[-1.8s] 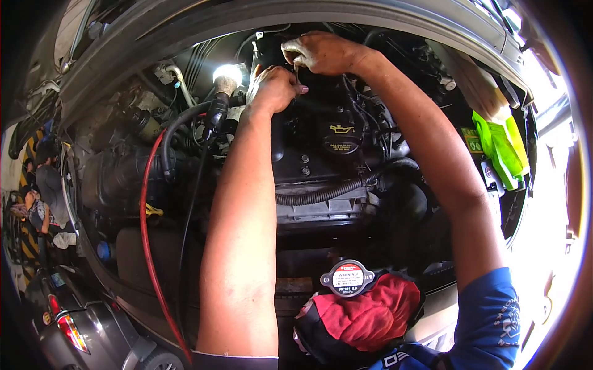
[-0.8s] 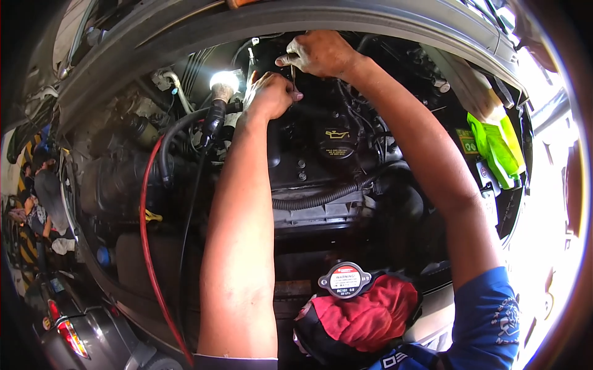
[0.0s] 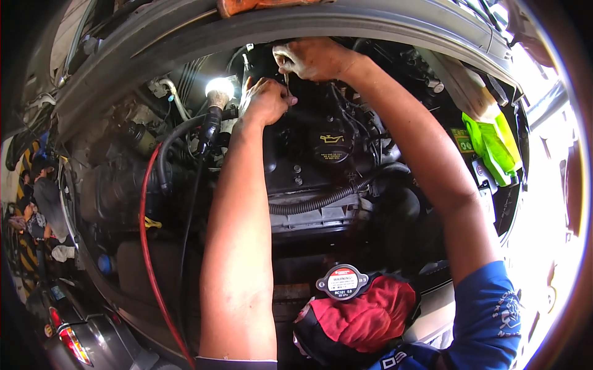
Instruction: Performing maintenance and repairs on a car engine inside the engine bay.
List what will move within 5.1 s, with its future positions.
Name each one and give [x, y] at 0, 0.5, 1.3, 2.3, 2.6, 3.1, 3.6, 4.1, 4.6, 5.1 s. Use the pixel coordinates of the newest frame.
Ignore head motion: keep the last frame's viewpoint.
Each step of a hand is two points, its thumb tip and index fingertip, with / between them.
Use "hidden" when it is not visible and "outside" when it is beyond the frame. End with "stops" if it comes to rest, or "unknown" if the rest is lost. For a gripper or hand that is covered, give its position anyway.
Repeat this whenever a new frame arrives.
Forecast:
metal T-handle socket wrench: [286, 81] [286, 81] [285, 80] [269, 81] [276, 78] [285, 81] [286, 79] [279, 74] [272, 70] [276, 77]
left hand: [294, 101]/[284, 99] [295, 102]/[285, 104] [294, 99]/[286, 100] [277, 100]/[277, 96] [289, 101]/[283, 96] [296, 101]/[288, 102] [294, 99]/[288, 101] [289, 79]/[291, 82] [284, 64]/[283, 60] [268, 41]/[277, 47]
right hand: [279, 72]/[283, 61] [277, 68]/[284, 54] [277, 73]/[280, 63] [270, 53]/[266, 45] [276, 67]/[274, 47] [282, 70]/[284, 59] [271, 69]/[279, 48] [380, 134]/[380, 111] [382, 140]/[385, 126] [379, 141]/[384, 130]

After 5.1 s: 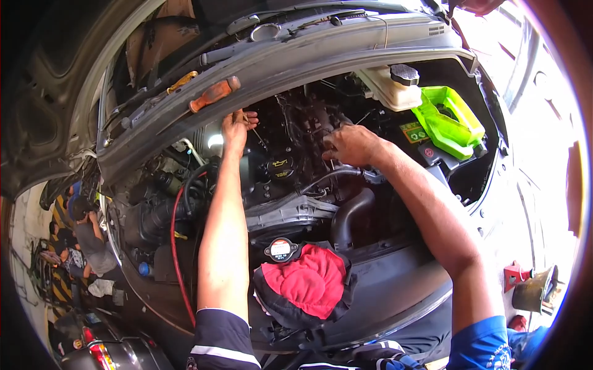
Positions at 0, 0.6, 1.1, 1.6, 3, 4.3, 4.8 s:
metal T-handle socket wrench: [252, 128] [240, 130] [237, 133] [240, 135] [252, 131] stops
left hand: [239, 104]/[248, 105] [221, 115]/[224, 112] [217, 118]/[217, 116] [217, 118]/[220, 115] [233, 114]/[234, 114] [227, 112]/[231, 114] [234, 111]/[232, 110]
right hand: [327, 156]/[334, 146] [327, 158]/[335, 148] [327, 157]/[335, 148] [329, 156]/[335, 144] [269, 146]/[274, 142] stops

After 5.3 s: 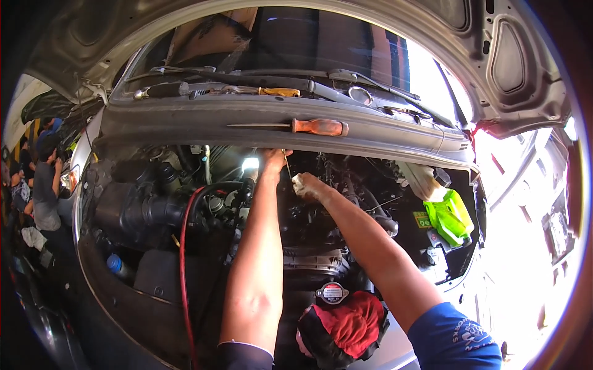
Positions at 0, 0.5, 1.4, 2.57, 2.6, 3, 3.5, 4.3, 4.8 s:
metal T-handle socket wrench: [287, 165] [296, 169] [297, 166] [295, 165] [295, 165] [298, 159] [296, 163] [286, 207] [265, 188]
left hand: [282, 139]/[284, 140] [301, 139]/[303, 138] [298, 141]/[301, 141] [297, 138]/[297, 136] [296, 138]/[295, 135] [298, 142]/[301, 142] [298, 146]/[299, 144] [282, 176]/[283, 180] [253, 170]/[248, 166]
right hand: [294, 190]/[297, 189] [300, 189]/[302, 190] [300, 189]/[300, 191] [297, 185]/[297, 182] [297, 184]/[297, 181] [298, 170]/[301, 166] [296, 170]/[292, 175] [331, 353]/[335, 321] [341, 363]/[339, 335]

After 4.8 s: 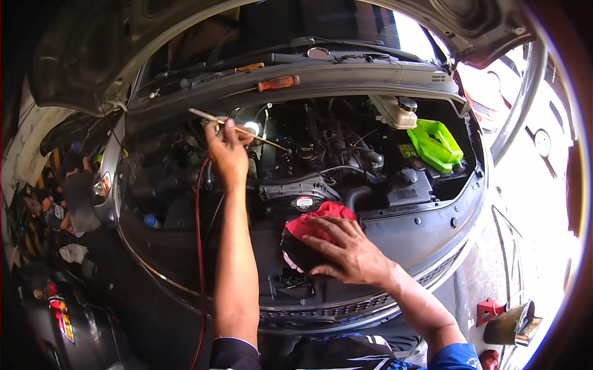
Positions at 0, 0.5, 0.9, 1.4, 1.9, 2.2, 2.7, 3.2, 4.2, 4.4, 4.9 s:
metal T-handle socket wrench: [243, 131] [283, 124] [285, 123] [286, 127] [287, 133] [287, 133] [289, 134] [290, 136] stops
left hand: [231, 120]/[229, 120] [286, 123]/[288, 122] [288, 124]/[290, 124] [289, 130]/[289, 131] [291, 143]/[291, 145] [291, 144]/[290, 148] [293, 149]/[293, 151] [294, 151]/[292, 153] [294, 149]/[290, 150] [294, 148]/[291, 149] [296, 148]/[295, 148]
right hand: [316, 270]/[307, 237] [332, 161]/[332, 146] [314, 136]/[315, 126] [284, 115]/[290, 110] [289, 125]/[291, 119] [292, 126]/[290, 118] [292, 126]/[289, 124] [294, 131]/[293, 127] [292, 137]/[289, 132] [294, 139]/[298, 135] [293, 137]/[296, 134]

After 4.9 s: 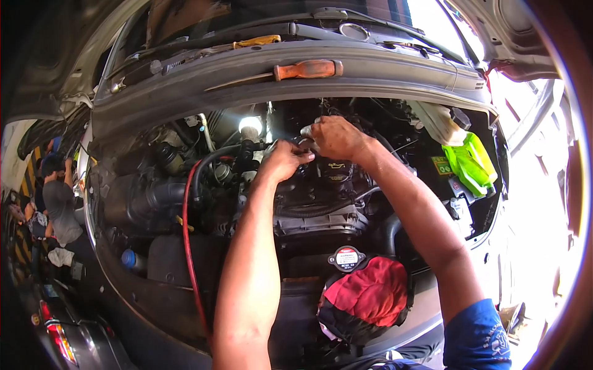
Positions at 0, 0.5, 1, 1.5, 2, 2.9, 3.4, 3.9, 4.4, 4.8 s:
metal T-handle socket wrench: [308, 145] [306, 146] [307, 145] [307, 143] [294, 116] [298, 125] [313, 123] [318, 143] stops
left hand: [314, 157]/[310, 154] [315, 152]/[314, 148] [313, 154]/[310, 150] [311, 158]/[309, 155] [280, 105]/[284, 113] [281, 107]/[288, 104] [301, 108]/[293, 106] [321, 158]/[317, 153] [324, 157]/[319, 151] [325, 156]/[316, 155]
right hand: [312, 143]/[314, 137] [314, 140]/[321, 138] [310, 142]/[312, 138] [309, 145]/[317, 138] [303, 99]/[298, 116] [312, 104]/[288, 118] [321, 103]/[301, 118] [317, 139]/[320, 137] [312, 141]/[320, 137] [321, 137]/[325, 132]

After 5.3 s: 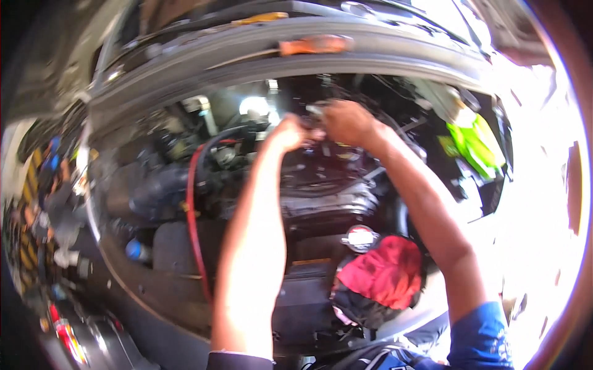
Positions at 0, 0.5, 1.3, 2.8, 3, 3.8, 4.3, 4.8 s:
metal T-handle socket wrench: [313, 118] [300, 120] [312, 121] [301, 125] [296, 129] [296, 130] [308, 132] [308, 131]
left hand: [325, 137]/[319, 136] [306, 134]/[307, 130] [321, 135]/[321, 133] [305, 115]/[304, 112] [300, 116]/[294, 116] [300, 119]/[294, 118] [315, 116]/[312, 121] [313, 119]/[316, 121]
right hand: [327, 130]/[331, 124] [308, 125]/[309, 117] [319, 122]/[323, 116] [396, 124]/[398, 121] [394, 124]/[396, 123] stops

